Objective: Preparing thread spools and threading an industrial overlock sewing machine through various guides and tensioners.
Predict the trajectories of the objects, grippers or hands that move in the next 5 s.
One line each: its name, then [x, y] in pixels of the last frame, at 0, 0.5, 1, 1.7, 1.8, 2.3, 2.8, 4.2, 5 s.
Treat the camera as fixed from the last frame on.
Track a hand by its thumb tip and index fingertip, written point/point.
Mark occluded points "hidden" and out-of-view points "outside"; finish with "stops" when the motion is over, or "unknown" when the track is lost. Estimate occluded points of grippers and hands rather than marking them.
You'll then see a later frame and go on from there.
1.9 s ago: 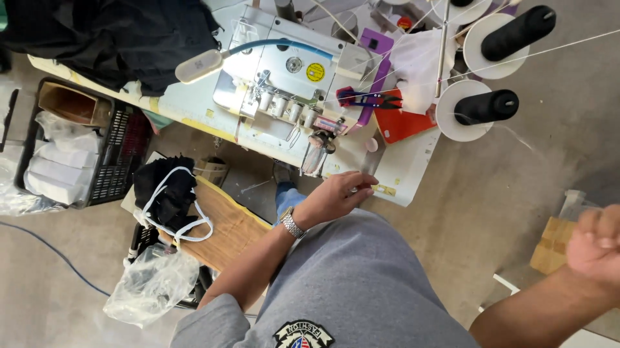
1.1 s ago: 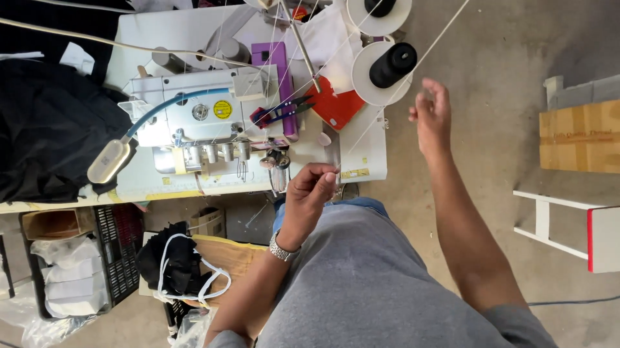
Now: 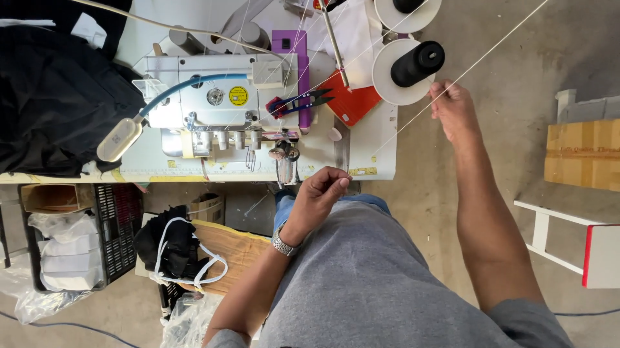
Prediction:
white thread strand: [441, 94] [430, 90] [431, 92] [376, 82] [375, 82] [467, 94] [469, 81] [485, 65] [513, 57]
left hand: [346, 182]/[349, 182] [357, 179]/[360, 182] [348, 179]/[352, 181] [362, 149]/[364, 152] [356, 155]/[359, 156] [351, 178]/[355, 176] [372, 187]/[378, 188] [347, 183]/[348, 172] [355, 165]/[359, 170]
right hand: [434, 87]/[432, 94] [467, 62]/[467, 58] [475, 57]/[469, 66] [363, 212]/[362, 210] [369, 203]/[365, 199] [373, 174]/[370, 165] [397, 158]/[395, 161] [423, 127]/[421, 129] [423, 132]/[418, 131]

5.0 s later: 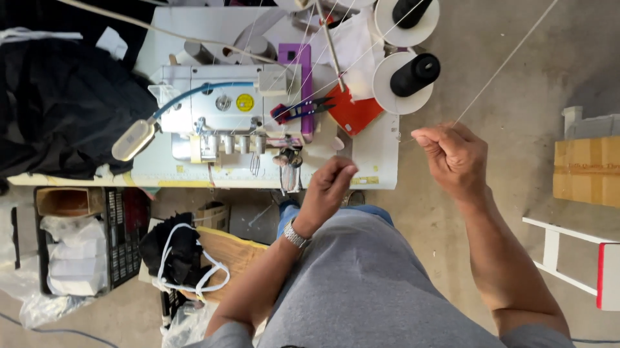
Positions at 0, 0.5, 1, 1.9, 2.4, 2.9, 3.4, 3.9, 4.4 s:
black thread spool: [411, 12] [411, 12] [411, 12] [411, 12] [411, 12] [411, 12] outside stops
white thread strand: [504, 66] outside hidden hidden hidden hidden hidden hidden hidden
white thread strand: hidden hidden hidden hidden [493, 53] [395, 83] [404, 74] [398, 69] [399, 66]
left hand: [354, 168]/[358, 173] [337, 190]/[337, 189] [328, 190]/[328, 184] [333, 185]/[333, 180] [431, 167]/[438, 143] [385, 139]/[392, 139] [382, 151]/[388, 154] [374, 149]/[381, 151] [377, 150]/[384, 153]
right hand: [420, 137]/[415, 136] outside unknown

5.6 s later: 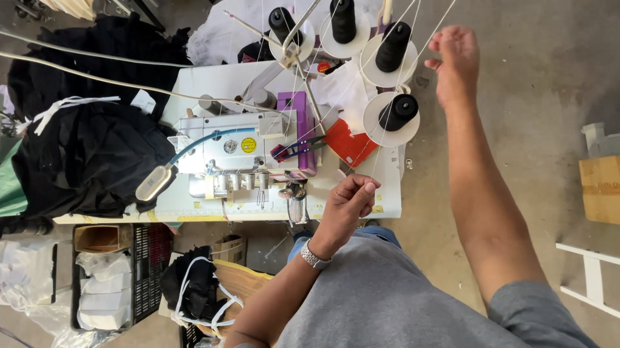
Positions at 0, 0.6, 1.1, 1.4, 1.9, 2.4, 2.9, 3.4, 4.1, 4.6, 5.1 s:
black thread spool: [393, 46] [490, 92] [447, 162] [446, 171] [452, 174] [449, 179] [426, 204] [425, 12] [391, 45] stops
white thread strand: [389, 111] [403, 110] [407, 118] [413, 116] [389, 121] [372, 118] [375, 104] [440, 102] [404, 91] [417, 105] [437, 76]
left hand: [372, 185]/[378, 189] [390, 191]/[395, 191] [422, 193]/[408, 155] [399, 175]/[411, 181] [410, 179]/[414, 172] [393, 165]/[395, 166] [373, 158]/[374, 159] [427, 201]/[426, 207] [363, 183]/[386, 192] [383, 191]/[396, 205] [366, 195]/[377, 201]
right hand: [440, 39]/[445, 30] [541, 70]/[505, 64] [485, 160]/[457, 136] [472, 187]/[447, 145] [437, 199]/[467, 155] [480, 187]/[445, 150] [430, 224]/[417, 171] [399, 16]/outside [411, 89]/[410, 86] [420, 143]/[403, 152] [419, 144]/[418, 146]

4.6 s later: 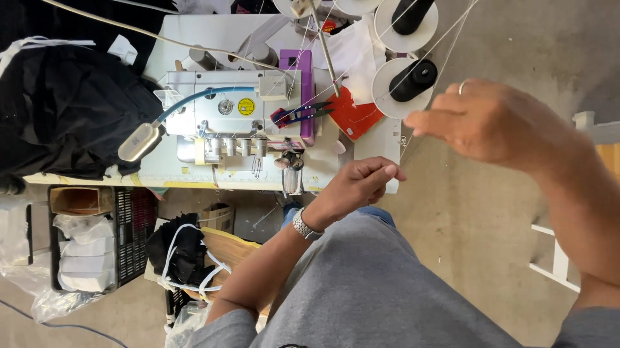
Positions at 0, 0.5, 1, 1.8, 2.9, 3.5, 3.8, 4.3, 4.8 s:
white thread strand: [441, 72] [469, 39] [477, 52] [498, 45] hidden hidden hidden hidden hidden
left hand: [392, 166]/[403, 182] [383, 169]/[392, 176] [401, 130]/[410, 141] [407, 169]/[399, 159] [379, 214]/[381, 199] [346, 152]/[340, 125] [335, 129]/[329, 105] [334, 134]/[340, 125] [343, 107]/[350, 101]
right hand: [437, 117]/[418, 125] [438, 117]/[436, 119] [438, 131]/[433, 125] [477, 103]/[473, 115] unknown

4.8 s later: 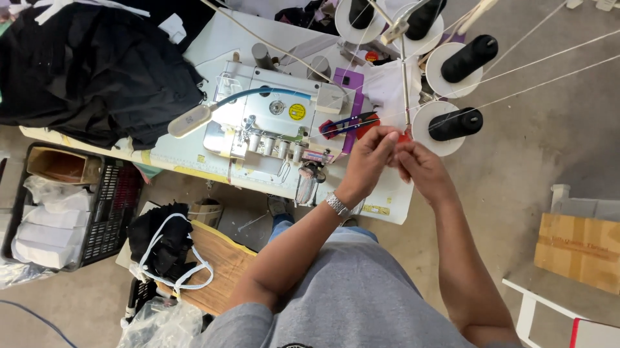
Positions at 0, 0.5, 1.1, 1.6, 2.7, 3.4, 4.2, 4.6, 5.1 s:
black thread spool: [424, 17] [425, 4] [456, 75] [424, 127] [421, 140] [412, 144] [412, 144] [413, 150] [412, 155]
left hand: [395, 136]/[402, 132] [386, 160]/[388, 165] [384, 161]/[387, 158] [404, 156]/[397, 140] [401, 162]/[394, 147] [393, 154]/[392, 142] [403, 172]/[394, 139] [390, 156]/[389, 145] [394, 158]/[393, 144]
right hand: [402, 151]/[397, 151] [422, 4]/outside [479, 63]/[445, 55] [463, 115]/[423, 100] [455, 127]/[405, 125] [439, 133]/[411, 117] [414, 151]/[420, 115] [400, 161]/[421, 124] [398, 173]/[428, 127]

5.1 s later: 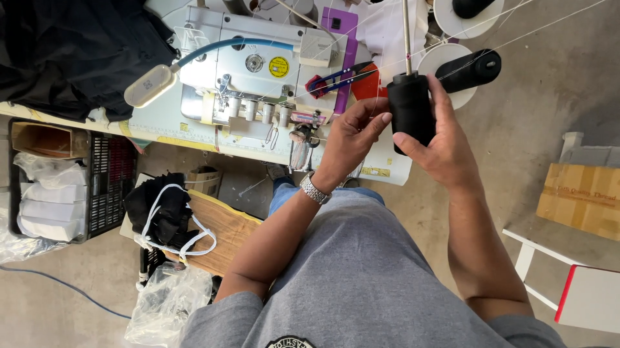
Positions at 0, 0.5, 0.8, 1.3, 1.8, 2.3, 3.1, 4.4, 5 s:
black thread spool: [411, 112] [413, 119] [417, 113] [412, 112] [423, 116] [435, 114] [402, 106] outside outside
left hand: [390, 116]/[389, 98] [399, 120]/[395, 100] [394, 118]/[392, 105] [394, 111]/[396, 109] [383, 107]/[386, 107] [376, 104]/[378, 95] [379, 117]/[377, 121] outside [377, 88]/[376, 90]
right hand: [395, 133]/[431, 75] [402, 146]/[431, 80] [397, 135]/[437, 80] [392, 136]/[425, 81] [410, 134]/[432, 86] [432, 131]/[431, 92] [390, 123]/[409, 77] outside [413, 68]/[418, 63]

